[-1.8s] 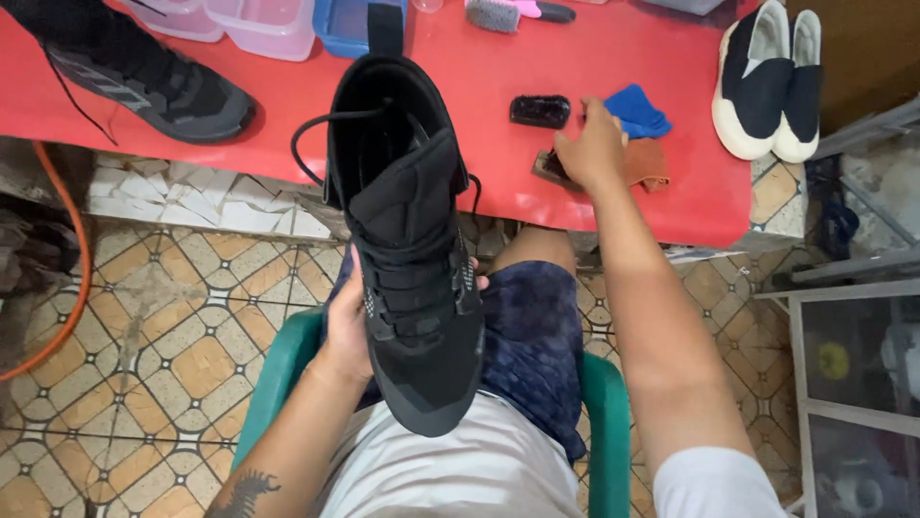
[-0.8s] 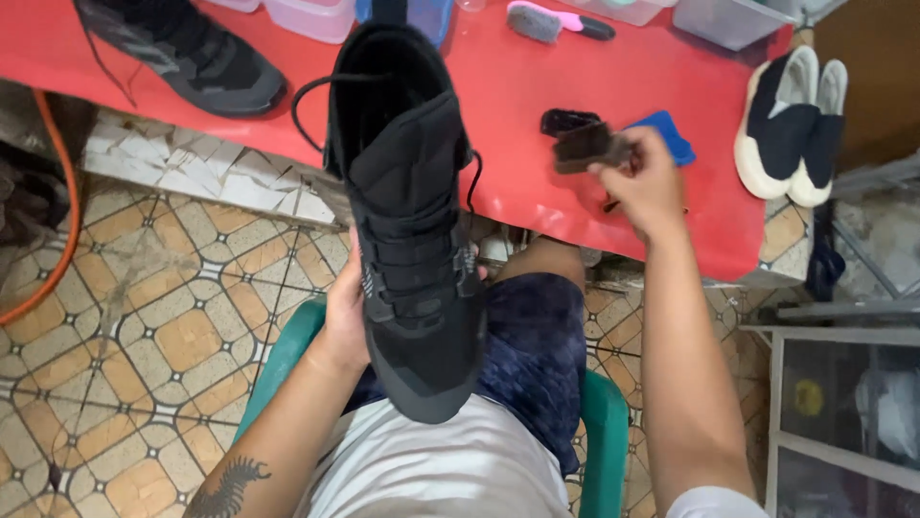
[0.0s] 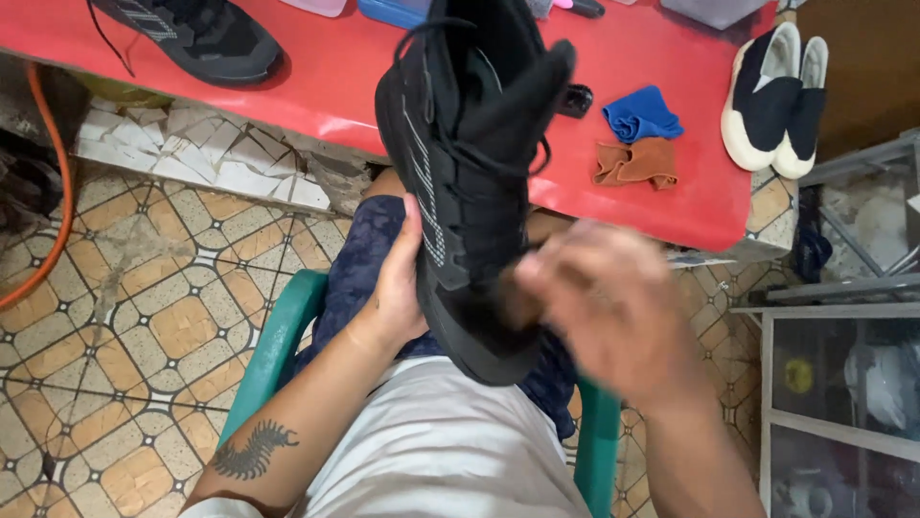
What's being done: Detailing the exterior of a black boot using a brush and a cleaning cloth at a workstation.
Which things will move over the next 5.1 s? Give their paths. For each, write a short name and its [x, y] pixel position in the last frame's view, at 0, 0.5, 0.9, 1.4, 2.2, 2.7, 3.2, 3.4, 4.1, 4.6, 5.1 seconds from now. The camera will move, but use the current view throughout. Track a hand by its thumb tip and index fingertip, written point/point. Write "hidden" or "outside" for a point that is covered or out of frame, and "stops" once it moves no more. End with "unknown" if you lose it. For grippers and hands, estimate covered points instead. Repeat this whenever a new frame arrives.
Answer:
black high-top boot: [471, 187] [485, 194] [488, 195] [492, 201] [363, 142] [320, 124] [321, 132] [321, 136] [333, 145] [347, 109] [457, 132]
wooden shoe brush: [535, 295] [524, 325] [565, 270] [671, 243] [573, 88] outside outside outside outside outside [507, 204]
left hand: [411, 204]/[490, 197] [422, 207]/[502, 199] [427, 207]/[507, 196] [422, 208]/[496, 193] [318, 162]/[383, 130] [272, 136]/[323, 108] [275, 139]/[323, 113] [277, 144]/[324, 119] [285, 154]/[335, 130] [302, 125]/[363, 100] [406, 147]/[479, 144]
right hand: [532, 285]/[519, 262] [543, 332]/[514, 312] [582, 285]/[565, 259] [691, 286]/[728, 215] [583, 96]/[575, 64] outside outside outside outside outside [538, 196]/[506, 171]

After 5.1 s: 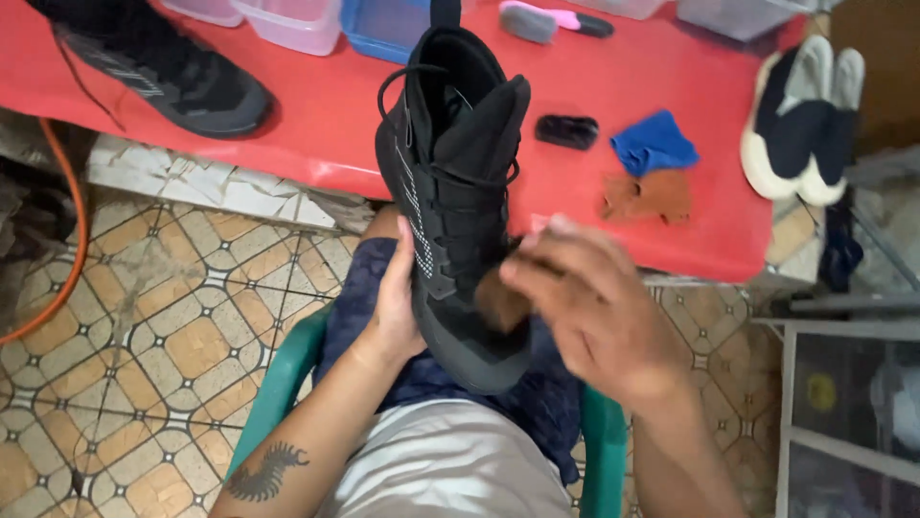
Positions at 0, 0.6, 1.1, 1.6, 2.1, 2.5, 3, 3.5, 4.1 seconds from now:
black high-top boot: [460, 204] [518, 244] [536, 270] [519, 263] [510, 259] [506, 253] [501, 245] stops
wooden shoe brush: [512, 292] [596, 363] [633, 368] [588, 397] [578, 418] [619, 359] [551, 409] [561, 375] [567, 381]
left hand: [407, 223]/[483, 216] [464, 266]/[544, 249] [474, 285]/[550, 268] [461, 288]/[532, 267] [442, 298]/[512, 254] [438, 286]/[503, 249] [442, 273]/[502, 237] [440, 259]/[501, 230] [443, 264]/[502, 232]
right hand: [544, 300]/[509, 272] [547, 431]/[588, 346] [569, 401]/[619, 359] [531, 445]/[567, 391] [517, 476]/[561, 402] [549, 381]/[613, 333] [508, 469]/[535, 422] [507, 418]/[551, 369] [509, 426]/[558, 368]

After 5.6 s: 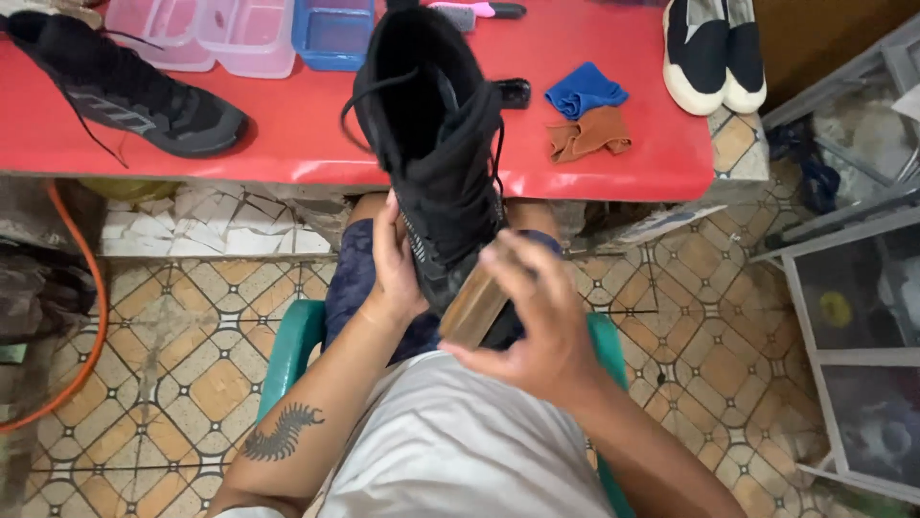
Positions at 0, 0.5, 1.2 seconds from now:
wooden shoe brush: [479, 298] [520, 261] [491, 291]
left hand: [385, 186]/[437, 173] [389, 194]/[438, 181] [400, 208]/[443, 189]
right hand: [440, 347]/[482, 250] [475, 290]/[553, 212] [446, 329]/[509, 246]

